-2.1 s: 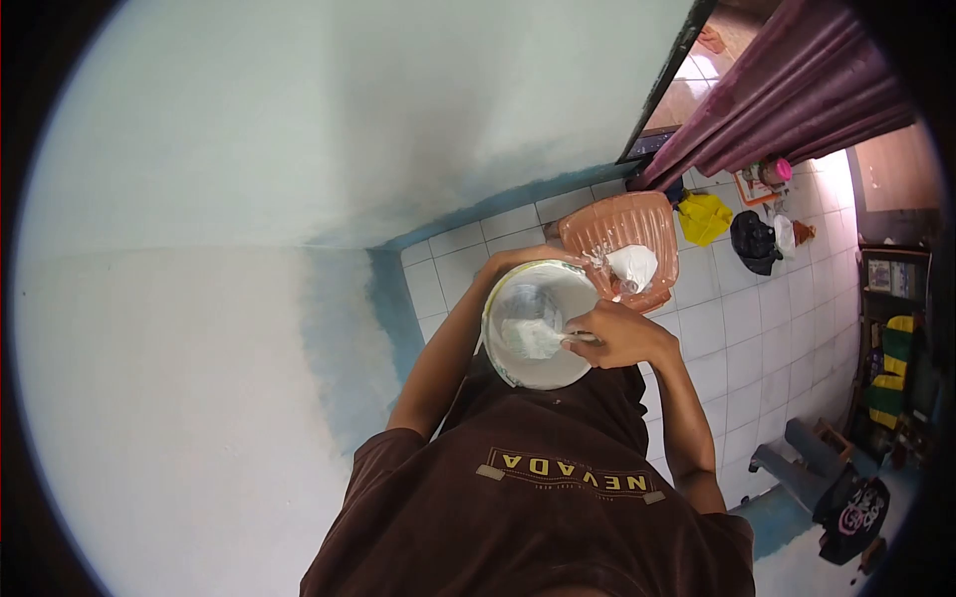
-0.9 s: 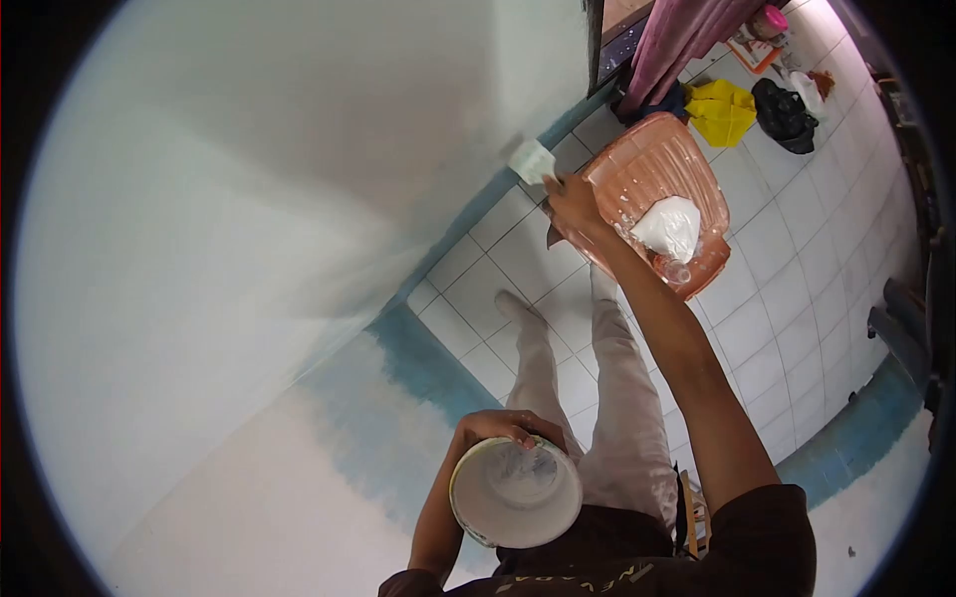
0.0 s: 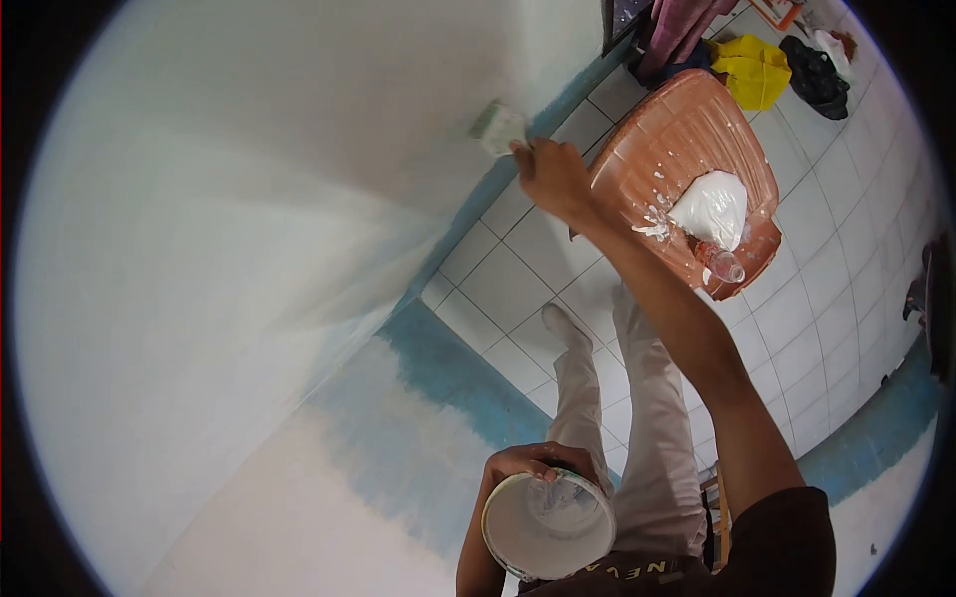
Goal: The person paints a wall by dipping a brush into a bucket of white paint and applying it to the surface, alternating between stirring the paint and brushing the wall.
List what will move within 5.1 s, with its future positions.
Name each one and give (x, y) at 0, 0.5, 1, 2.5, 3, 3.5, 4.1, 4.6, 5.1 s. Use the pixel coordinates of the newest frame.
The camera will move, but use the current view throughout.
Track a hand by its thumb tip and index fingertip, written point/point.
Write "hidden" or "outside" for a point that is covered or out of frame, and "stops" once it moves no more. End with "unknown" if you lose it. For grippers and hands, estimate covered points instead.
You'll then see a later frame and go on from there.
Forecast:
paint bucket: (548, 522) (520, 498) (542, 507) (512, 496) (483, 509) (507, 511) (560, 473) (573, 449) (592, 454)
wide paintbrush: (505, 133) (512, 142) (469, 159) (458, 171) (511, 163) (468, 130) (497, 121) (549, 124) (495, 129)
left hand: (548, 479)/(589, 490) (519, 464)/(529, 462) (540, 472)/(584, 476) (509, 470)/(513, 459) (480, 475)/(499, 475) (501, 478)/(527, 474) (548, 428)/(591, 433) (548, 403)/(595, 412) (573, 404)/(619, 420)
right hand: (516, 146)/(529, 159) (522, 156)/(526, 158) (487, 181)/(503, 188) (465, 196)/(484, 205) (514, 176)/(528, 189) (478, 155)/(491, 158) (521, 149)/(534, 166) (552, 133)/(556, 142) (523, 147)/(532, 155)

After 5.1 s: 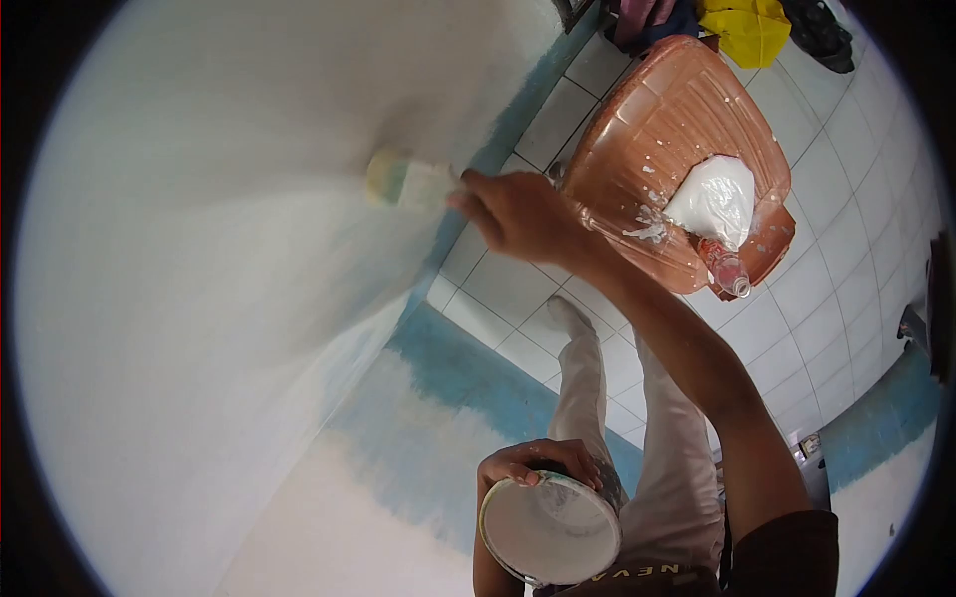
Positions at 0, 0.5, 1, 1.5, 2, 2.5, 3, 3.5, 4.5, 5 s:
paint bucket: (550, 525) (538, 525) (548, 526) (559, 530) (550, 522) (544, 532) (544, 550) (495, 571) outside outside
wide paintbrush: (423, 185) (491, 130) (486, 133) (412, 187) (508, 122) (462, 130) (416, 153) (518, 145) outside outside
left hand: (530, 482)/(584, 486) (518, 497)/(561, 488) (534, 484)/(583, 486) (539, 486)/(591, 490) (523, 478)/(579, 478) (543, 491)/(550, 490) (523, 514)/(577, 507) (468, 526)/(519, 533) outside outside
right hand: (457, 204)/(475, 202) (498, 150)/(510, 160) (504, 146)/(506, 149) (461, 202)/(470, 207) (511, 139)/(517, 143) (482, 146)/(485, 149) (435, 189)/(459, 202) (529, 158)/(539, 173) outside outside

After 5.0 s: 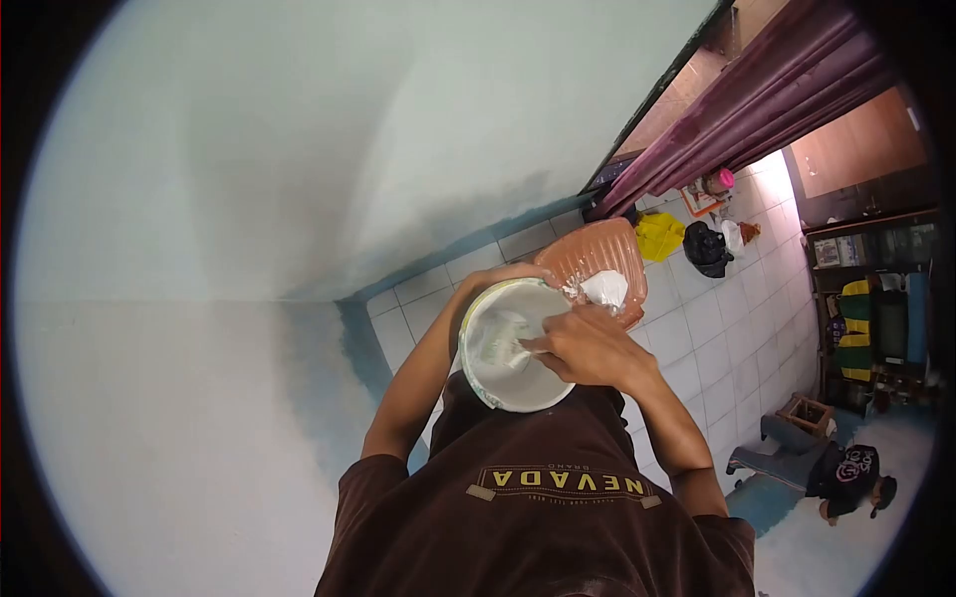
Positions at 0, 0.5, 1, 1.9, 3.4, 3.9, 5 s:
paint bucket: (520, 343) (534, 357) (533, 373) (520, 375) (517, 383) (517, 380) (567, 352)
wide paintbrush: (512, 346) (534, 331) (517, 353) (504, 362) (499, 370) (494, 381) (568, 357)
left hand: (549, 286)/(557, 295) (579, 297)/(578, 310) (578, 315)/(578, 331) (558, 317)/(568, 327) (543, 311)/(558, 316) (550, 313)/(562, 322) (573, 277)/(581, 282)
right hand: (550, 357)/(531, 348) (562, 353)/(559, 347) (536, 373)/(536, 371) (523, 382)/(524, 381) (521, 389)/(522, 385) (516, 392)/(522, 387) (584, 353)/(594, 341)

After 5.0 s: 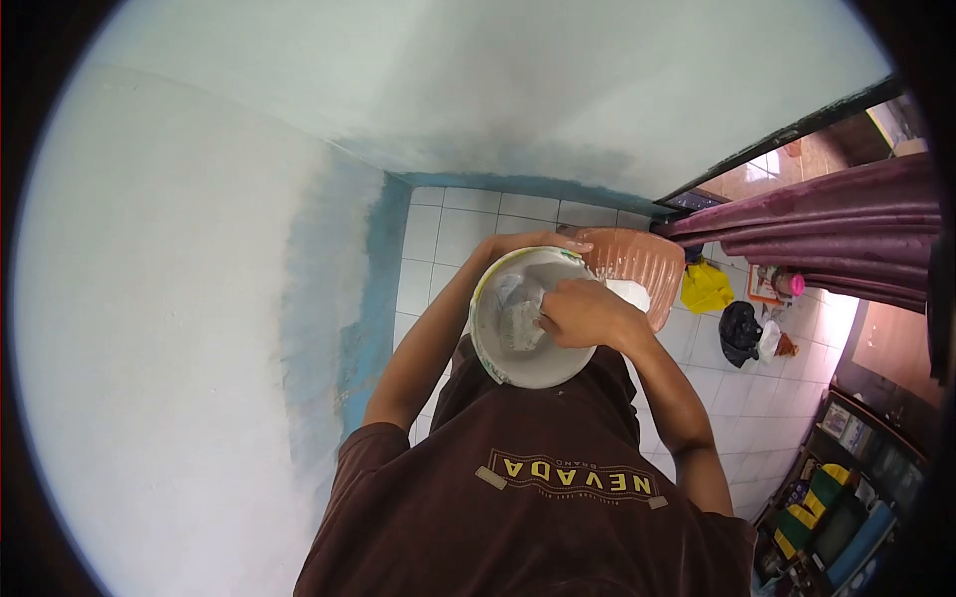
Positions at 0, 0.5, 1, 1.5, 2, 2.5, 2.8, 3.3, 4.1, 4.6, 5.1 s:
paint bucket: (533, 316) (538, 314) (531, 305) (546, 313) (556, 320) (542, 319) (524, 307) (564, 242) (532, 259) (524, 257) (512, 258)
wide paintbrush: (526, 318) (527, 309) (532, 297) (530, 306) (545, 315) (606, 329) (621, 314) (655, 221) (632, 186) (640, 179) (623, 193)
left hand: (580, 249)/(589, 262) (585, 245)/(592, 261) (587, 234)/(586, 260) (605, 248)/(600, 273) (616, 259)/(606, 286) (552, 272)/(554, 254) (509, 274)/(541, 244) (544, 251)/(540, 230) (521, 269)/(512, 254) (512, 269)/(507, 258) (504, 271)/(495, 261)
right hand: (542, 324)/(561, 321) (548, 320)/(566, 315) (556, 312)/(569, 307) (559, 327)/(555, 318) (572, 335)/(553, 320) (639, 345)/(627, 336) (647, 338)/(634, 328) (656, 236)/(651, 244) (632, 195)/(632, 195) (641, 191)/(637, 195) (621, 194)/(619, 205)

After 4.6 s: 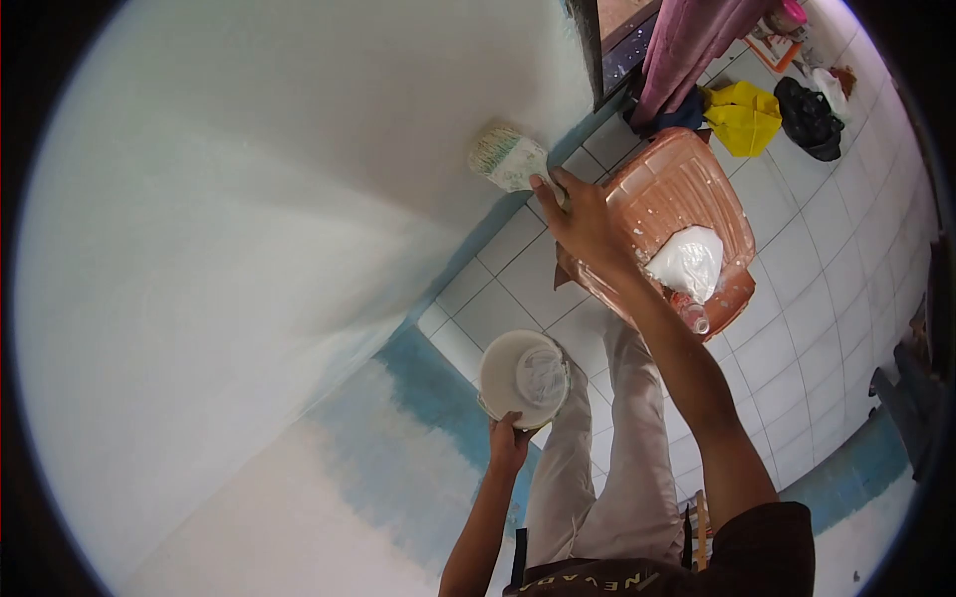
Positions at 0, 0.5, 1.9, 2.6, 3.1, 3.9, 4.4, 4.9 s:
paint bucket: (524, 379) (519, 381) (551, 367) (567, 388) (630, 396) (642, 388) (652, 384) (651, 388)
wide paintbrush: (518, 164) (547, 162) (570, 135) (567, 123) (571, 99) (564, 105) (567, 121) (574, 122)
left hand: (520, 415)/(510, 395) (520, 413)/(507, 398) (548, 400)/(533, 384) (568, 420)/(552, 407) (648, 421)/(630, 415) (661, 410)/(646, 406) (675, 400)/(658, 399) (674, 401)/(661, 399)
right hand: (538, 181)/(546, 184) (545, 169)/(561, 177) (571, 146)/(583, 157) (571, 133)/(582, 151) (581, 125)/(592, 159) (586, 120)/(599, 147) (572, 121)/(585, 142) (579, 135)/(591, 148)

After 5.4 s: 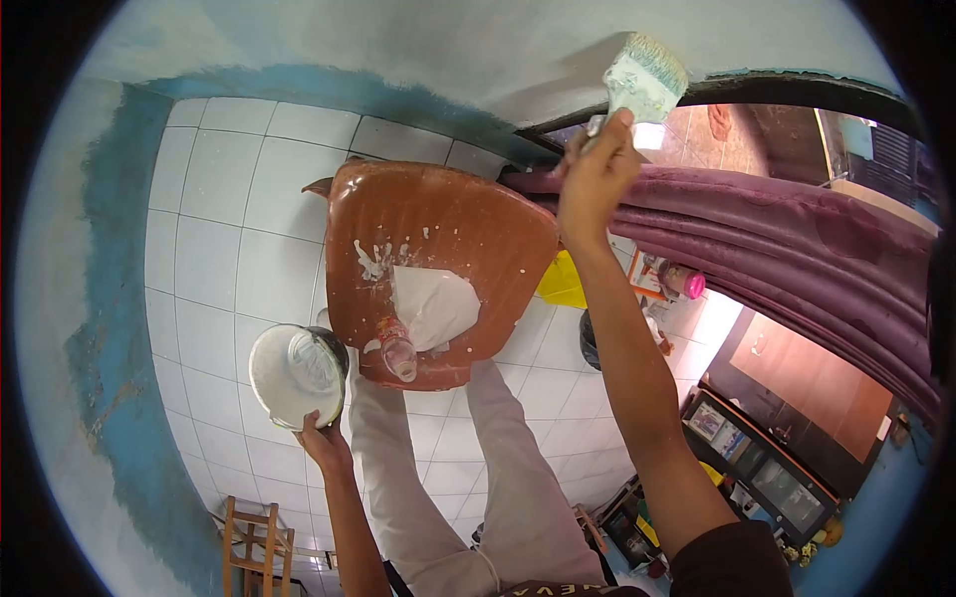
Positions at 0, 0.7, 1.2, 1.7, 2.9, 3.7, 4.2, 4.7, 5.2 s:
paint bucket: (297, 378) (271, 358) (256, 353) (256, 347) (253, 348) (246, 347) (249, 346) (245, 350) (230, 351)
wide paintbrush: (641, 90) (620, 29) (451, 89) (495, 45) (414, 91) (391, 108) (422, 59) (400, 64) (421, 63)
left hand: (317, 412)/(299, 397) (286, 396)/(267, 384) (265, 390)/(248, 378) (262, 385)/(246, 372) (257, 383)/(242, 374) (248, 382)/(235, 375) (249, 381)/(237, 373) (248, 387)/(234, 376) (231, 393)/(213, 374)
right hand: (625, 112)/(584, 141) (607, 63)/(557, 99) (457, 97)/(440, 122) (475, 69)/(448, 92) (416, 93)/(405, 104) (394, 106)/(383, 118) (414, 74)/(392, 104) (405, 69)/(391, 97) (410, 76)/(393, 112)

